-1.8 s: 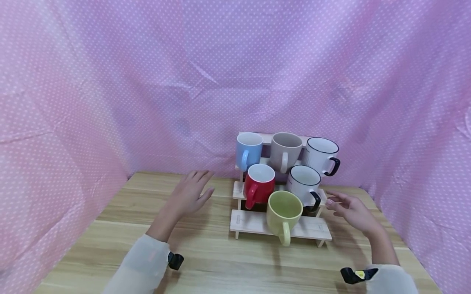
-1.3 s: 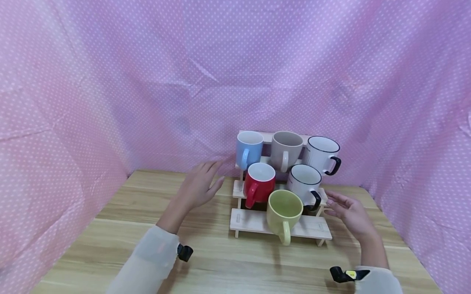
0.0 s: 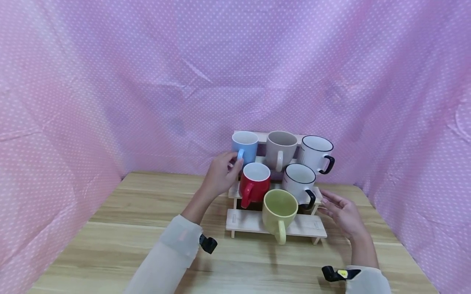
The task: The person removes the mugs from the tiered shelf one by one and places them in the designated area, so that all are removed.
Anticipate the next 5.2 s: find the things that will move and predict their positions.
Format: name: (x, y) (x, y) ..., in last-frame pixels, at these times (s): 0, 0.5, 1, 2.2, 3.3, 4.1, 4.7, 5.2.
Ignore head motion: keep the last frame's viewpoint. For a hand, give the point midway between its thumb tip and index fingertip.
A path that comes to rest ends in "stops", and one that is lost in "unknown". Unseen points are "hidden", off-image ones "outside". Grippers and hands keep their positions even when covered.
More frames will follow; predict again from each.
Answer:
light blue mug: (244, 148) (244, 148) (244, 148) (217, 145) (163, 160) (160, 172) stops
left hand: (241, 160) (240, 158) (240, 156) (206, 154) (154, 169) (150, 180) (146, 179) (146, 178)

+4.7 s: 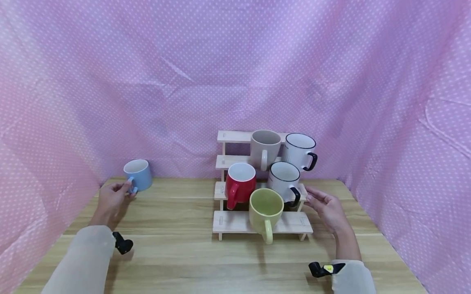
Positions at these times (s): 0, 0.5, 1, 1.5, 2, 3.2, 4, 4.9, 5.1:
left hand: (126, 185) (126, 184) (122, 168) (143, 153) (180, 148) (243, 164) (257, 165) (265, 164) (266, 163)

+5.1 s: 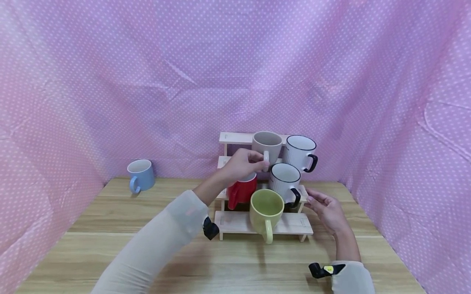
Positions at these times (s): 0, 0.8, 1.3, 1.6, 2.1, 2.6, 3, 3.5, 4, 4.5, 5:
gray mug: (266, 150) (267, 149) (267, 149) (268, 149) (267, 144) (257, 135) (242, 132) (211, 128) (183, 135) (173, 150) (170, 164)
left hand: (267, 163) (268, 161) (268, 159) (267, 159) (265, 155) (254, 147) (238, 144) (207, 138) (180, 145) (169, 158) (165, 171)

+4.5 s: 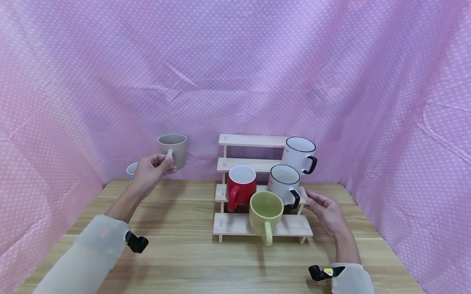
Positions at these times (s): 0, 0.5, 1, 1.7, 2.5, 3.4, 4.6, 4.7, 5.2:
gray mug: (173, 151) (170, 165) (168, 175) (165, 175) stops
left hand: (168, 159) (164, 172) (163, 181) (157, 184) (155, 186) (151, 171) (207, 150) (212, 150) (236, 151)

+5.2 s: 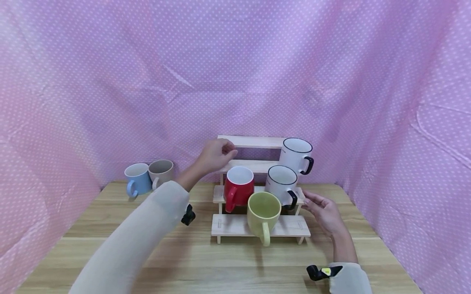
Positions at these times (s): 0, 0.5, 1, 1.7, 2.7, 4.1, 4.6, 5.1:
left hand: (234, 152) (254, 154) (274, 156) (299, 164) (311, 170) (313, 169) (312, 161) (313, 161)

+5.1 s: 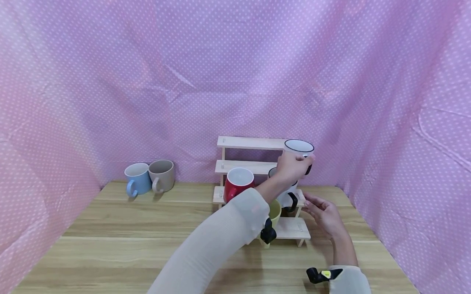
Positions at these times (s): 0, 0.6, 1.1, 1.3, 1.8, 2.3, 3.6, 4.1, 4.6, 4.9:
white mug with black rim and handle: (298, 155) (297, 155) (299, 156) (303, 156) (301, 144) (277, 141) (207, 137) (189, 145) (185, 161) (187, 169)
left hand: (314, 162) (311, 158) (312, 159) (313, 157) (310, 148) (283, 145) (206, 141) (186, 151) (182, 165) (184, 173)

